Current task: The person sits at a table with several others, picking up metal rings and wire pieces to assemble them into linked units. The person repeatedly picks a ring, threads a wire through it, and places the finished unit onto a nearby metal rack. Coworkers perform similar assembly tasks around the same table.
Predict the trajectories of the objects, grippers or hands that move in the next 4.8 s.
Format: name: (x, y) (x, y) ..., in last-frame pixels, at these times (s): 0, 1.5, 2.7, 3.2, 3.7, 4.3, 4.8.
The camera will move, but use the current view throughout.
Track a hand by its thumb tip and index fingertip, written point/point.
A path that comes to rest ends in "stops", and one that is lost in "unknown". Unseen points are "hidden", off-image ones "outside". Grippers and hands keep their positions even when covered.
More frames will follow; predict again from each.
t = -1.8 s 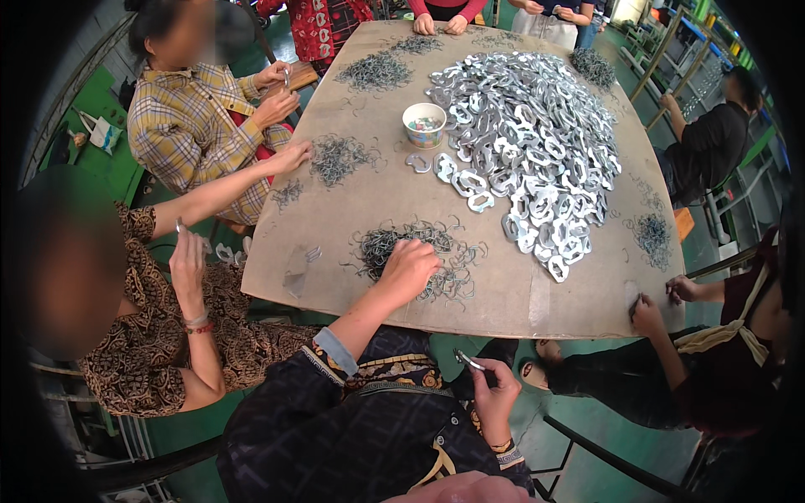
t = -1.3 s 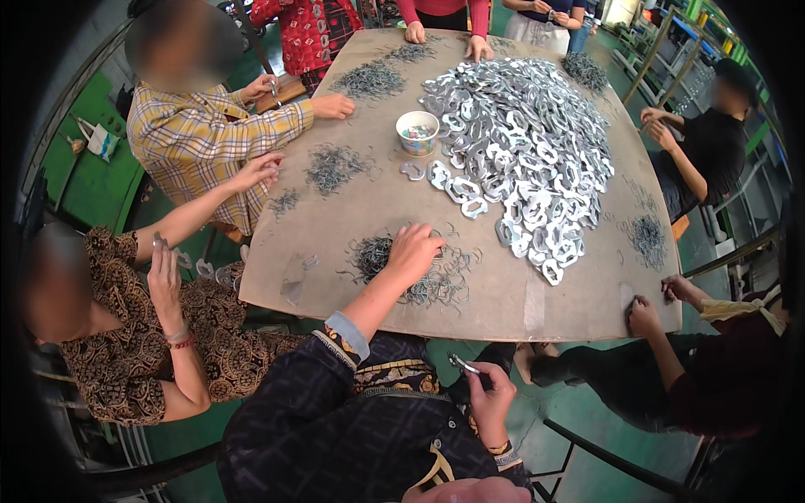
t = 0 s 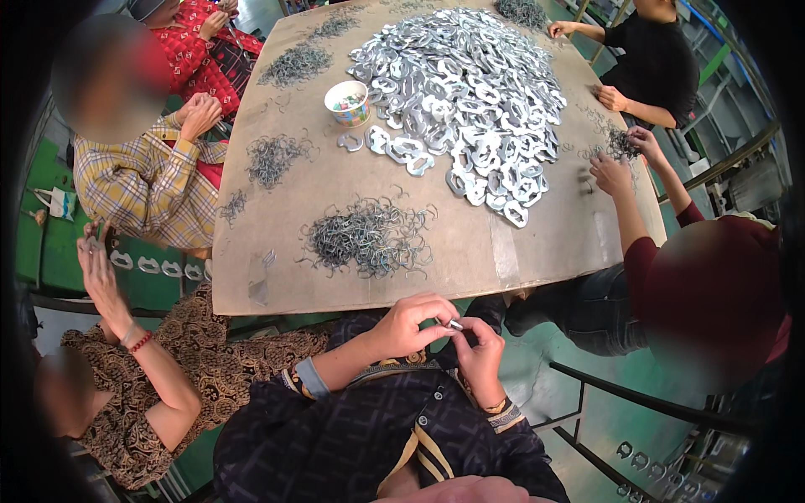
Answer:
flat silver metal ring: hidden (468, 306) (463, 317) stops
left hand: (449, 333)/(445, 325) (457, 337)/(448, 328) (417, 270)/(416, 268) (423, 267)/(421, 263) stops
right hand: (454, 331)/(457, 324) (469, 320)/(473, 311) (470, 330)/(473, 325) (467, 332)/(470, 327) stops

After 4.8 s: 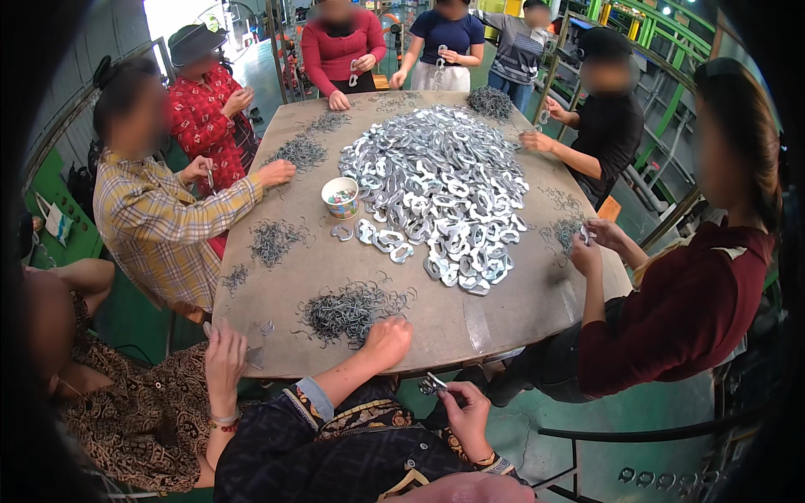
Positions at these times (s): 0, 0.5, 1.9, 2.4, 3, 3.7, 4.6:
flat silver metal ring: hidden hidden hidden hidden (475, 308) (458, 339) (452, 372)
left hand: (403, 337)/(402, 334) (403, 334)/(400, 329) (423, 373)/(416, 367) (436, 385)/(427, 378) (441, 397)/(433, 391) (439, 386)/(429, 380) (437, 394)/(429, 385)

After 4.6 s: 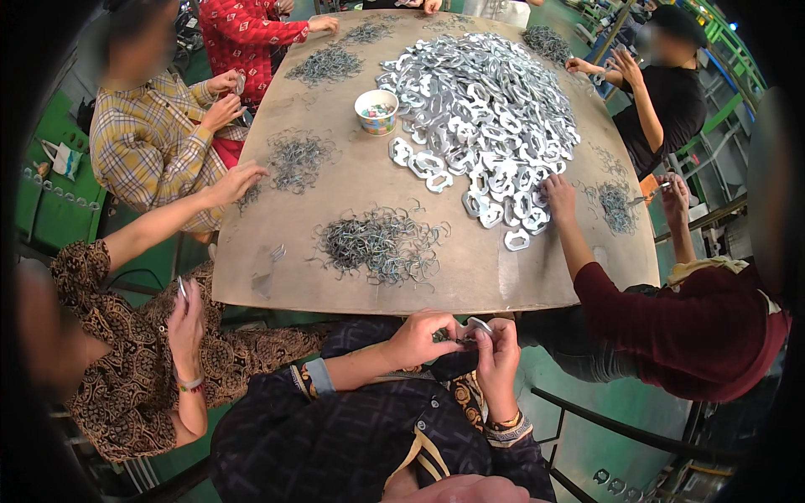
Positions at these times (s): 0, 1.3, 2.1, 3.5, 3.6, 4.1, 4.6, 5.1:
flat silver metal ring: (517, 239) (517, 239) (517, 239) (513, 235) (512, 234) (487, 313) (481, 327) (485, 333)
left hand: (457, 347)/(450, 337) (421, 250)/(421, 246) (459, 341)/(455, 331) (460, 353)/(460, 348) (459, 348)/(458, 343) (465, 340)/(462, 332) (460, 347)/(454, 337) (447, 322)/(447, 315)
right hand: (478, 328)/(485, 327) (481, 334)/(489, 333) (470, 336)/(477, 333) (508, 245)/(518, 234) (514, 240)/(520, 236) (494, 314)/(490, 311) (482, 334)/(484, 331) (484, 342)/(486, 339)

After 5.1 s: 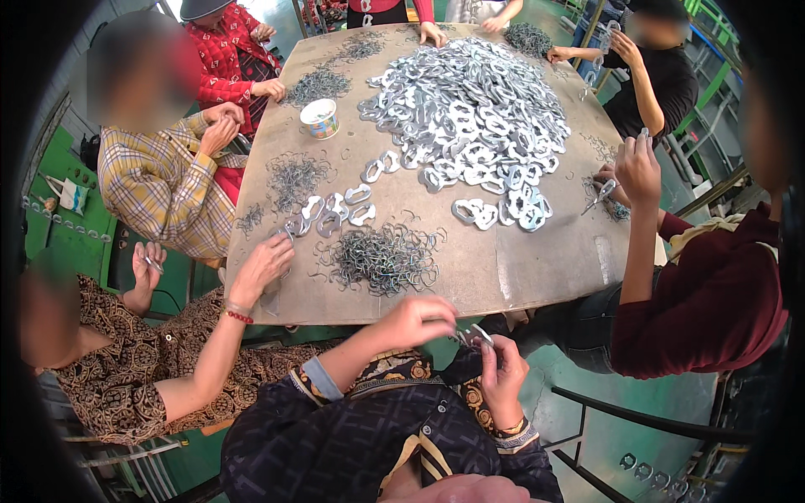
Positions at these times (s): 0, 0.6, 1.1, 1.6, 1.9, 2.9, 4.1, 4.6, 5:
chain of linked metal rings: (465, 337) (466, 344) (466, 339) (471, 334) (471, 339) (471, 355) (469, 343) stops
flat silver metal ring: hidden hidden hidden hidden hidden (533, 249) (481, 333) stops
left hand: (449, 328)/(448, 320) (412, 221)/(410, 222) (429, 274)/(425, 269) (464, 337)/(461, 330) (463, 340)/(461, 334) (463, 356)/(462, 350) (459, 352)/(457, 345) (408, 285)/(412, 282) (415, 281)/(413, 278)
right hand: (486, 344)/(487, 341) (487, 347)/(488, 343) (482, 345)/(483, 341) (474, 341)/(476, 337) (474, 344)/(478, 337) (533, 259)/(539, 260) (477, 345)/(483, 343) stops

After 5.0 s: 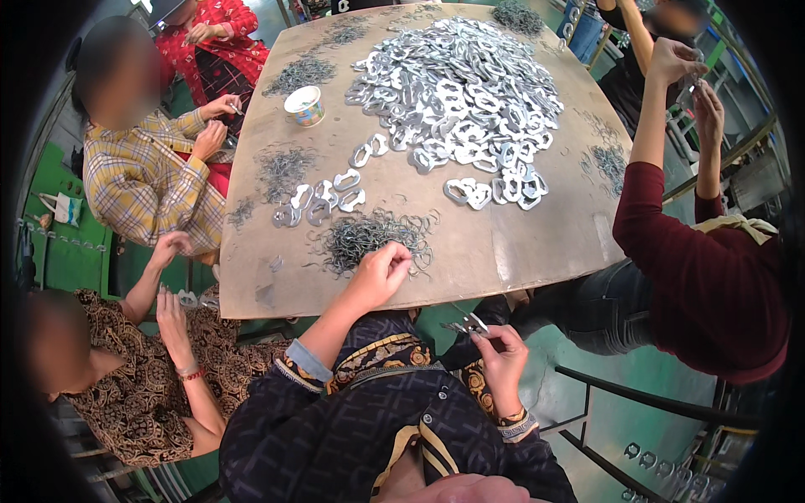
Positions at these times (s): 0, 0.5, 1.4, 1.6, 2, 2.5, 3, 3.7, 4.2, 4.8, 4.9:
chain of linked metal rings: (464, 327) (467, 329) (467, 341) (464, 342) (468, 347) (469, 336) (464, 336) (466, 329) (464, 329) (457, 331) (458, 330)
flat silver metal ring: hidden hidden hidden (506, 200) (513, 231) (479, 294) (482, 332) (478, 327) (479, 329) (470, 330) (471, 330)
left hand: (409, 266)/(407, 263) (457, 331)/(458, 323) (455, 350)/(458, 341) (454, 350)/(456, 342) (460, 352)/(461, 346) (461, 343)/(460, 337) (460, 346)/(459, 338) (459, 342)/(454, 336) (454, 341)/(451, 326) (417, 223)/(418, 222) (416, 222)/(415, 221)
right hand: (475, 335)/(482, 332) (466, 336)/(470, 331) (507, 207)/(526, 189) (500, 209)/(514, 194) (512, 239)/(515, 229) (481, 303)/(479, 290) (483, 340)/(480, 326) (471, 334)/(474, 329) (475, 334)/(478, 333) (468, 334)/(470, 332) (468, 334)/(469, 331)

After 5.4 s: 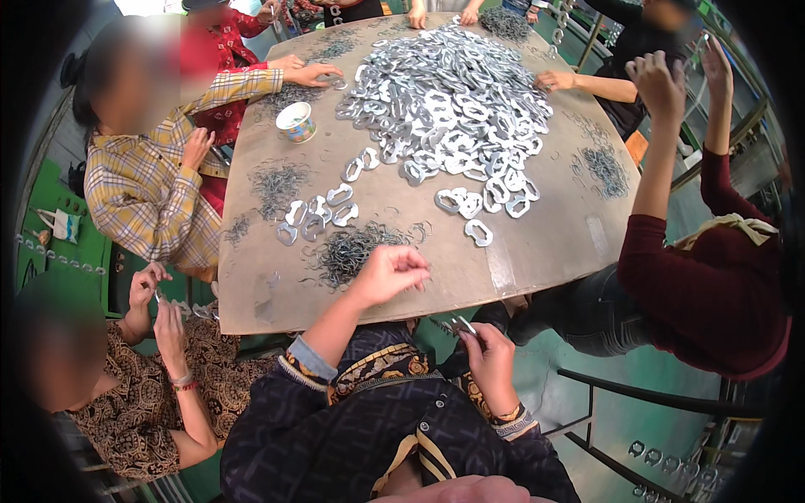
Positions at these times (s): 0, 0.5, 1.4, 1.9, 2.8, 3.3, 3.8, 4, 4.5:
chain of linked metal rings: (454, 327) (468, 328) (463, 328) (466, 345) (459, 335) (458, 329) (452, 335) stops
flat silver metal ring: (478, 233) (478, 233) (478, 233) (476, 231) (471, 323) (468, 328) (467, 336) stops
left hand: (424, 275)/(423, 271) (462, 335)/(458, 329) (459, 335)/(456, 329) (460, 352)/(457, 346) (454, 342)/(449, 336) (455, 344)/(449, 338) (423, 299)/(425, 292) (399, 263)/(400, 259) (391, 251)/(392, 253)
right hand: (465, 334)/(467, 327) (469, 334)/(472, 325) (467, 334)/(475, 318) (471, 245)/(484, 226) (469, 334)/(469, 324) (465, 335)/(465, 327) (466, 343)/(467, 338) stops

